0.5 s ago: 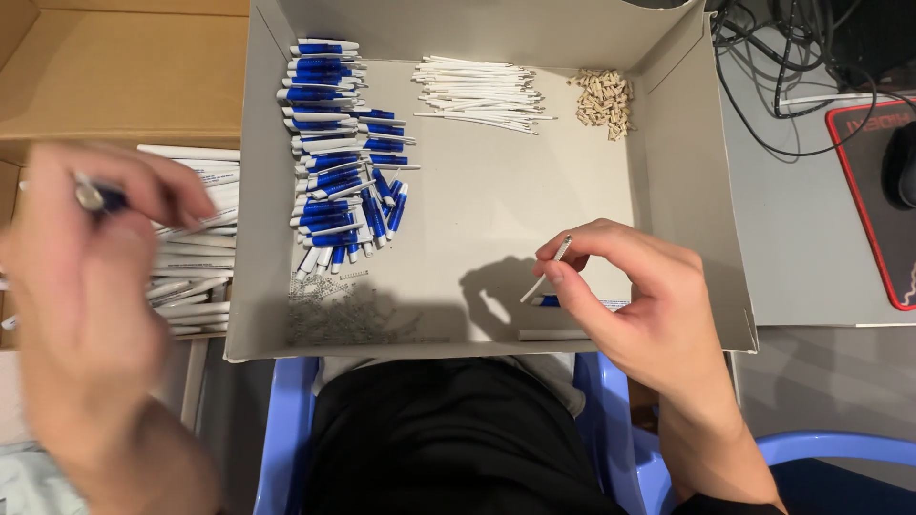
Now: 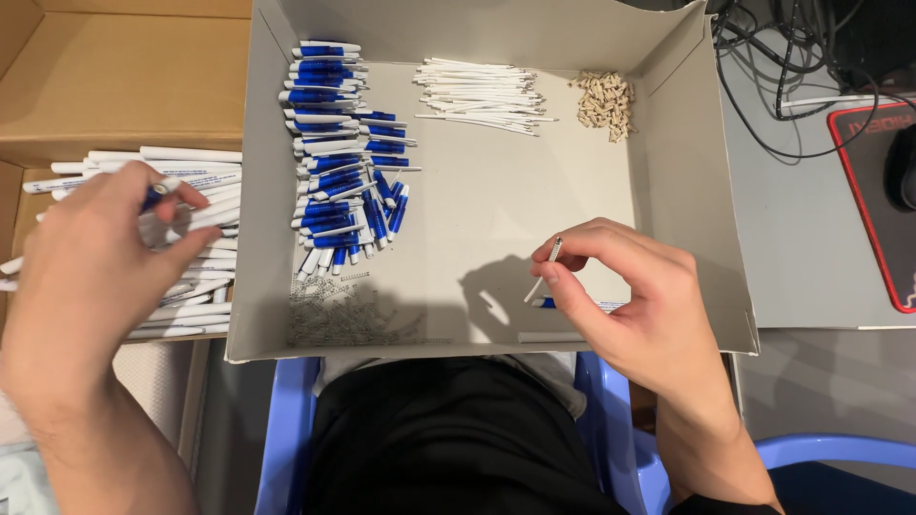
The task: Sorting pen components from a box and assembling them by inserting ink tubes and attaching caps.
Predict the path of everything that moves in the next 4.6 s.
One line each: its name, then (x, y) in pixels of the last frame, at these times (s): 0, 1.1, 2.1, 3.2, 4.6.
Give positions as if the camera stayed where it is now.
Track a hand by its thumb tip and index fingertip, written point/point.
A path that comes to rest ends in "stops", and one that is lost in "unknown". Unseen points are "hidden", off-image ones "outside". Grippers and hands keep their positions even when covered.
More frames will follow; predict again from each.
blue pen cap with white clip: (155, 193) (143, 234) (371, 226) (408, 230) (459, 248)
thin white ink tube: (544, 269) (543, 255) hidden (593, 270) hidden
white pen barrel: hidden (318, 196) (476, 234) (491, 244) (599, 220)
left hand: (203, 235)/(178, 220) (323, 222)/(219, 253) (474, 243)/(406, 257) (468, 248)/(430, 250) (498, 280)/(464, 262)
right hand: (545, 263)/(550, 276) (546, 264)/(537, 263) (526, 284)/(527, 281) (551, 260)/(532, 241) (604, 219)/(615, 138)

